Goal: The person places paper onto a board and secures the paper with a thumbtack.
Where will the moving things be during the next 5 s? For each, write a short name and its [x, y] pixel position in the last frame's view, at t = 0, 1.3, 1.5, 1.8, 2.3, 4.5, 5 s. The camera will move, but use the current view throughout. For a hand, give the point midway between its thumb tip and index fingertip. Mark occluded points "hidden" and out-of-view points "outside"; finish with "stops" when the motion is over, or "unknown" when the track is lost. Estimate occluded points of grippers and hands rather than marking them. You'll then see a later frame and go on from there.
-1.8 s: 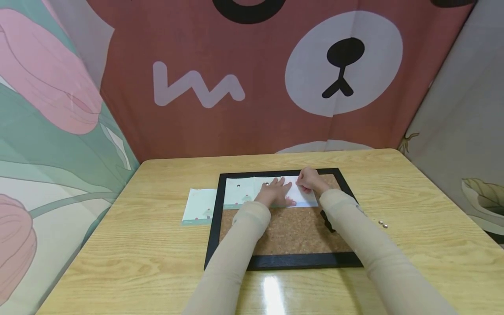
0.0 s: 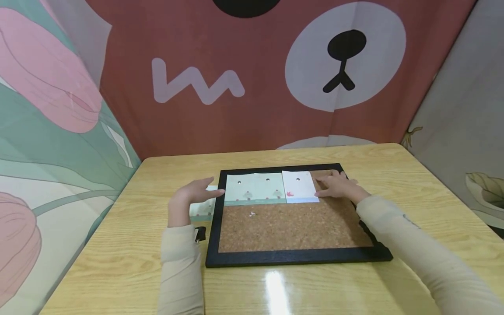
green illustrated note paper: [202, 207] [202, 207] [202, 207] [202, 207] [201, 203] [201, 202] [199, 196]
left hand: [220, 185] [197, 202] [198, 203] [202, 209] [198, 208] [186, 201] [185, 198]

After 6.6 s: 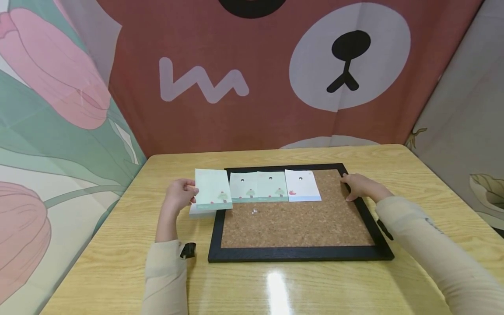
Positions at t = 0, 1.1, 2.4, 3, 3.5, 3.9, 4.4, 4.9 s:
green illustrated note paper: [213, 190] [240, 196] [244, 214] [242, 222] [243, 224] stops
left hand: [198, 188] [226, 199] [230, 214] [227, 222] [237, 219] [239, 224] [238, 227] unknown

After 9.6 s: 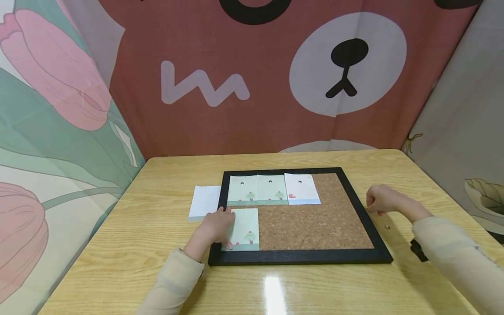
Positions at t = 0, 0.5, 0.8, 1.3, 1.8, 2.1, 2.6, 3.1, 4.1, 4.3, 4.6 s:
metal thumbtack: [368, 209] [358, 206] [348, 203] [330, 202] [317, 206] [311, 206] [296, 205] [290, 205] [267, 209] [262, 211] [255, 213]
right hand: [374, 210] [360, 206] [349, 204] [335, 202] [321, 207] [314, 209] [300, 208] [291, 208] [269, 213] [264, 213] [256, 216]

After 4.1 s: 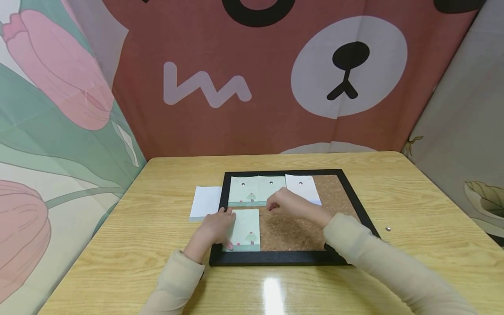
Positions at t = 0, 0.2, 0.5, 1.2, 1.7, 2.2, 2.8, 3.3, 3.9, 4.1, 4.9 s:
metal thumbtack: [268, 210] [263, 212] [256, 214] [243, 220] stops
right hand: [270, 214] [265, 214] [257, 216] [245, 222] [243, 224] [242, 226] [242, 225] [242, 226] [244, 224] [245, 224] [242, 222]

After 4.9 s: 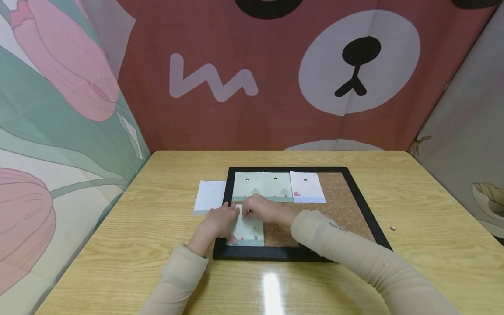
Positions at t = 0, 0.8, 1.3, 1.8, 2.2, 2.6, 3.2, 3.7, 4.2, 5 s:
right hand: [246, 217] [246, 213] [247, 214] [247, 214] [248, 215] [248, 215] [246, 217] [247, 217] [250, 213] [262, 220]

